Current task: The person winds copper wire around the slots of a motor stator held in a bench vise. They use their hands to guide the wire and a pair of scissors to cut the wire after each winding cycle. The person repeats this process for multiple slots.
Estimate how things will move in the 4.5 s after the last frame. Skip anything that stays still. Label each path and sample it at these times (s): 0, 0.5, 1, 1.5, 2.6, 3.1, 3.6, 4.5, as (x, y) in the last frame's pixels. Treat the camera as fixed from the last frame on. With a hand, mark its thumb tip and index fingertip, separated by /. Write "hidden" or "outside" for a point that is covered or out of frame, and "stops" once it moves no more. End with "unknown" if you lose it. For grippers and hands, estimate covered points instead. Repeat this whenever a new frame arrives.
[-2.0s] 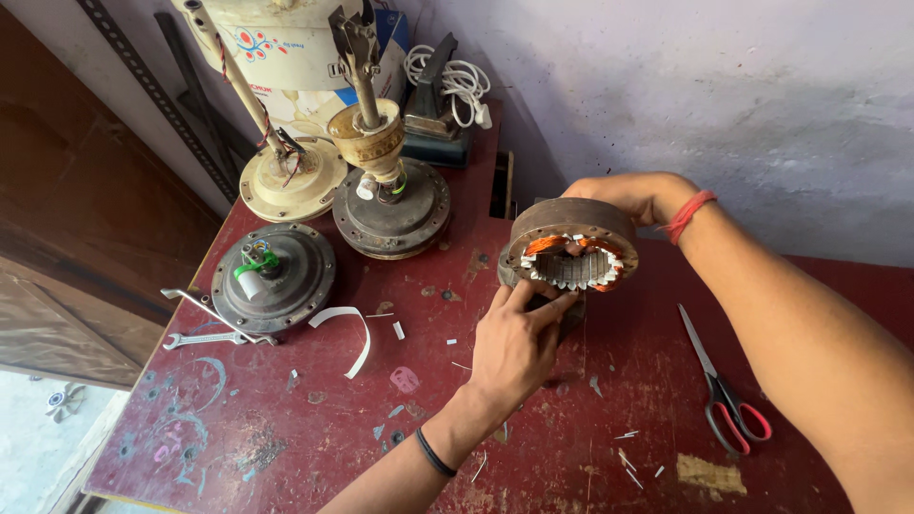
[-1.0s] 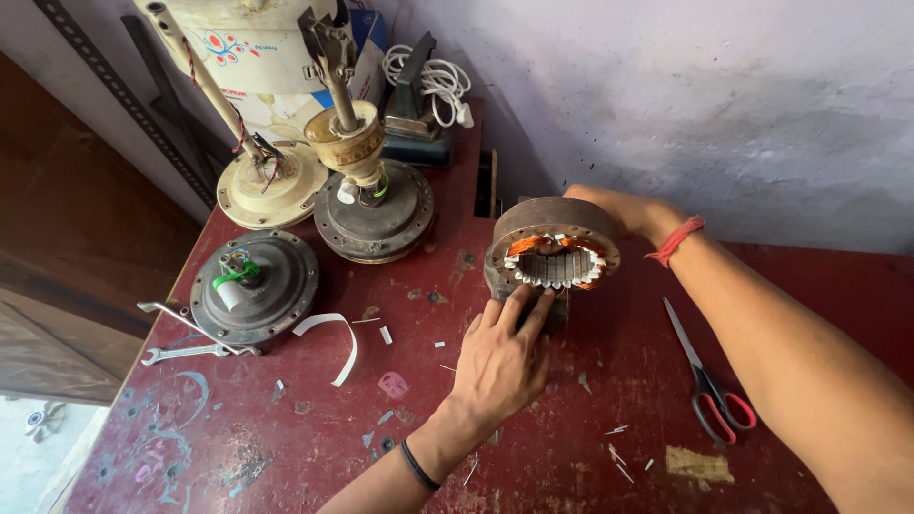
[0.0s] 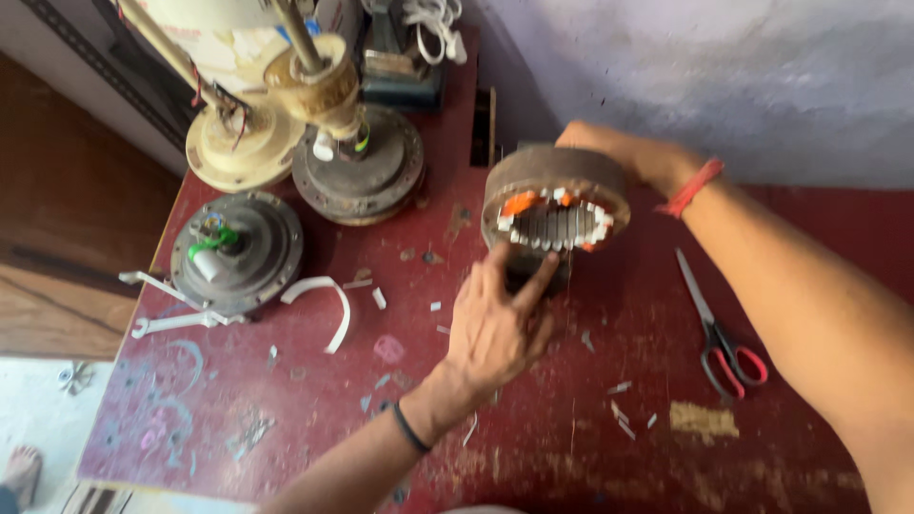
thin copper wire strand: (570, 307) (573, 322) (571, 313) (569, 321) (569, 297) (570, 306) (572, 318) (567, 377)
left hand: (544, 313)/(554, 254) (546, 301)/(558, 259) (541, 304)/(555, 256) (521, 292)/(505, 264) (532, 261)/(533, 205) (525, 262)/(531, 207) (527, 260)/(529, 200) (519, 245)/(528, 205)
right hand: (565, 198)/(569, 192) (586, 163)/(577, 156) (591, 142)/(576, 157) (638, 165)/(622, 137) (557, 257)/(572, 208) (556, 259)/(576, 203) (563, 275)/(609, 203) (534, 265)/(539, 254)

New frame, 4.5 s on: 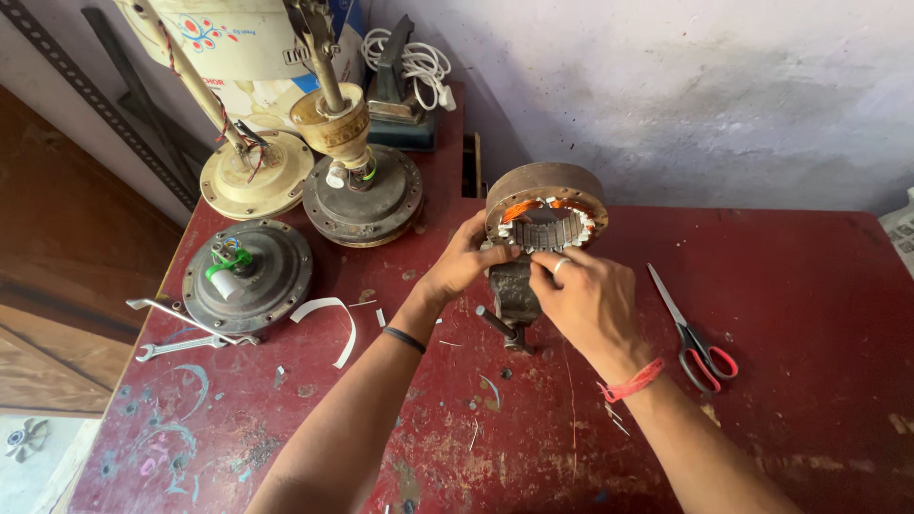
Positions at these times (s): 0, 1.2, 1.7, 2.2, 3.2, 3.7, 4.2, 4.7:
thin copper wire strand: (567, 364) (564, 368) (563, 368) (562, 362) (564, 298) (562, 343) (568, 318) (565, 317)
right hand: (533, 267)/(536, 258) (524, 263)/(531, 267) (528, 262)/(529, 263) (541, 263)/(547, 268) (569, 316)/(566, 317) (575, 271)/(635, 198) (548, 263)/(565, 208) (554, 276)/(585, 238)

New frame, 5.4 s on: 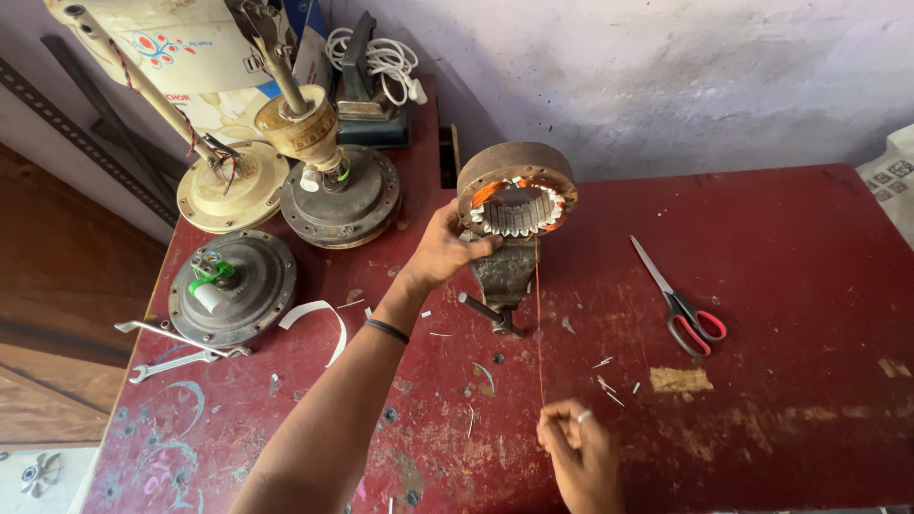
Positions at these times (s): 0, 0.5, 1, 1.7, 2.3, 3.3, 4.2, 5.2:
thin copper wire strand: (540, 343) (543, 349) (540, 385) (520, 321) (510, 330) (529, 223) (528, 209) (525, 210)
left hand: (499, 243)/(498, 204) (454, 258)/(444, 226) (531, 308)/(543, 285) (526, 292)/(528, 278) (527, 290)/(524, 282) (505, 247)/(487, 252) (500, 240)/(453, 219) (494, 243)/(505, 216)
right hand: (546, 420)/(540, 422) (546, 427)/(551, 424) (548, 424)/(548, 423) (521, 374)/(530, 358) (521, 358)/(501, 368) (532, 232)/(545, 220) (538, 211)/(546, 212) (521, 221)/(530, 211)

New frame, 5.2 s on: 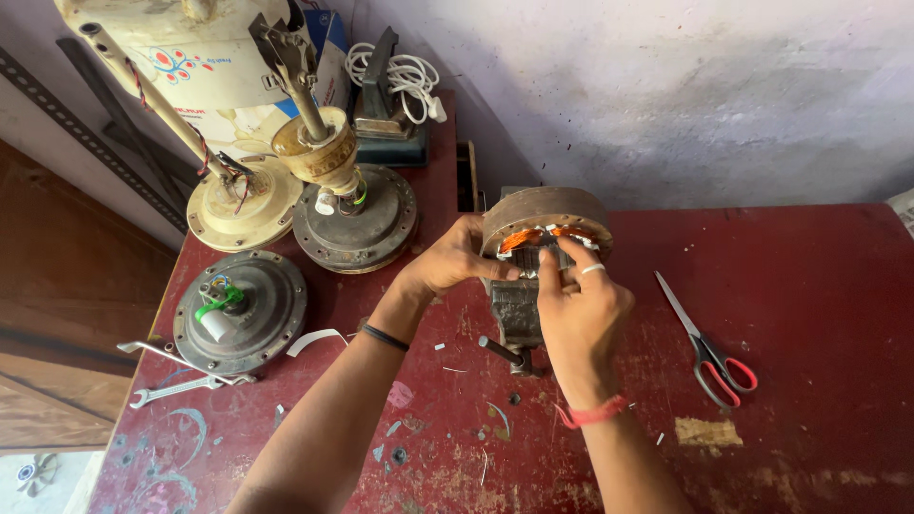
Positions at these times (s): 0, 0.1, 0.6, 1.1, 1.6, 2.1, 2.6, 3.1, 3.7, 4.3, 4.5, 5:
thin copper wire strand: (551, 246) (554, 253) (565, 286) (561, 280) (558, 280) (559, 281) (562, 340) (568, 342) (567, 340) (569, 304) (572, 307) (576, 321)
left hand: (517, 278)/(528, 249) (519, 280)/(530, 245) (536, 287)/(537, 243) (540, 290)/(537, 239) (536, 289)/(537, 237) (531, 282)/(526, 233) (532, 287)/(532, 236) (528, 285)/(524, 224) stops
right hand: (547, 258)/(558, 248) (552, 276)/(565, 258) (560, 295)/(568, 293) (562, 289)/(568, 286) (557, 288)/(563, 289) (558, 292)/(563, 287) (563, 282)/(607, 202) (558, 280)/(569, 226) (555, 284)/(571, 231) (567, 308)/(570, 313) (573, 313)/(574, 321) (563, 285)/(621, 221)

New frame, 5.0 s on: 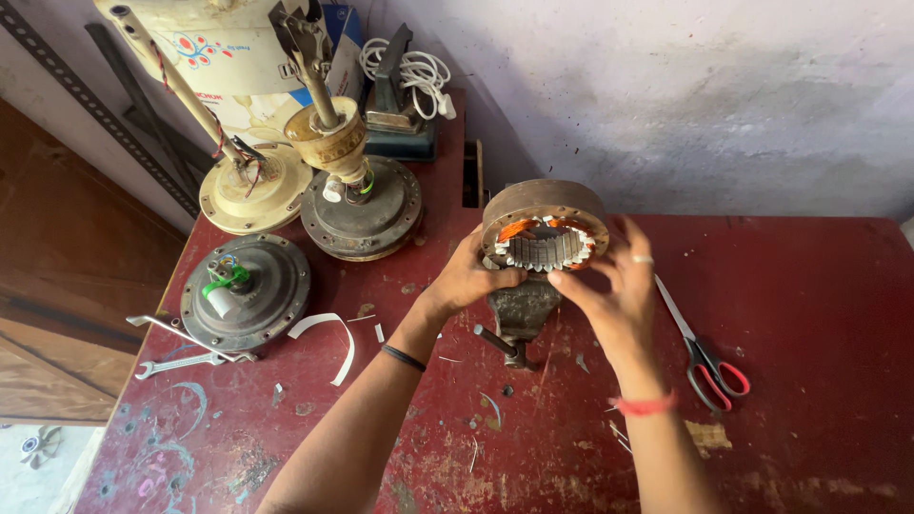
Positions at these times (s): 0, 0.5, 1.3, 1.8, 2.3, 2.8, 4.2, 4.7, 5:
red and black handled scissors: (695, 350) (695, 350) (695, 350) (695, 350) (695, 350) (672, 348) hidden hidden hidden
thin copper wire strand: (568, 318) (571, 332) (569, 335) (565, 345) (557, 333) stops
left hand: (524, 278)/(526, 227) (522, 278)/(524, 225) (524, 279)/(522, 213) (518, 283)/(520, 221) (517, 280)/(517, 225) (521, 281)/(514, 211) (522, 279)/(517, 212) (521, 281)/(518, 228) (521, 280)/(522, 232)
right hand: (556, 281)/(616, 221) (553, 277)/(567, 221) (558, 280)/(561, 232) (557, 288)/(561, 248) (585, 283)/(567, 239) (663, 348)/(670, 340) (606, 202)/(589, 208) stops

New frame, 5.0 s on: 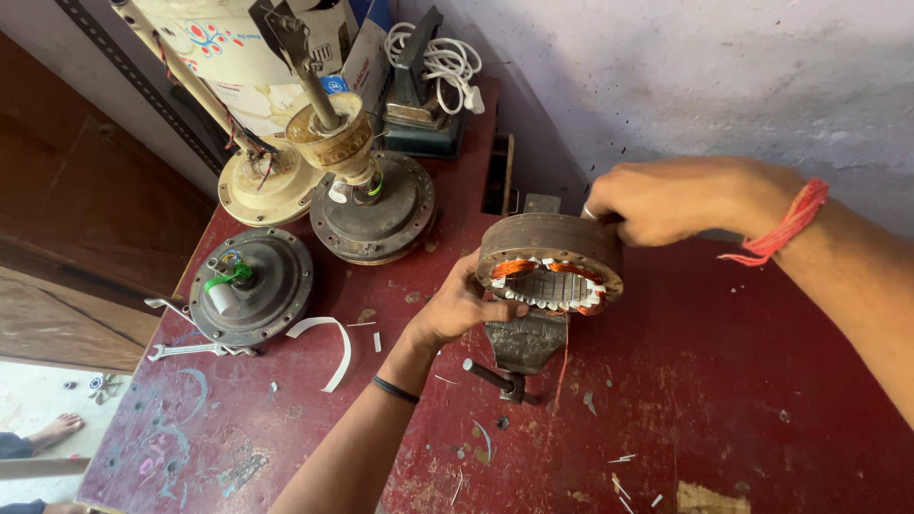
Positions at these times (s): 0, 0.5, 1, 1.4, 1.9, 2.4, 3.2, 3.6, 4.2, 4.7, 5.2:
red and black handled scissors: hidden hidden hidden hidden hidden hidden (660, 488) outside stops
thin copper wire strand: (563, 368) (563, 368) (563, 368) (563, 368) (563, 368) (563, 368) (563, 368) (556, 390) (558, 388) (570, 392) (559, 398)
right hand: (627, 238)/(613, 236) (617, 236)/(602, 242) (635, 229)/(609, 235) (634, 226)/(601, 233) (614, 234)/(596, 236) (630, 247)/(613, 246) (633, 432)/(652, 383) (550, 334)/(586, 251) (539, 322)/(562, 259) (555, 320)/(567, 272) (549, 323)/(566, 275)

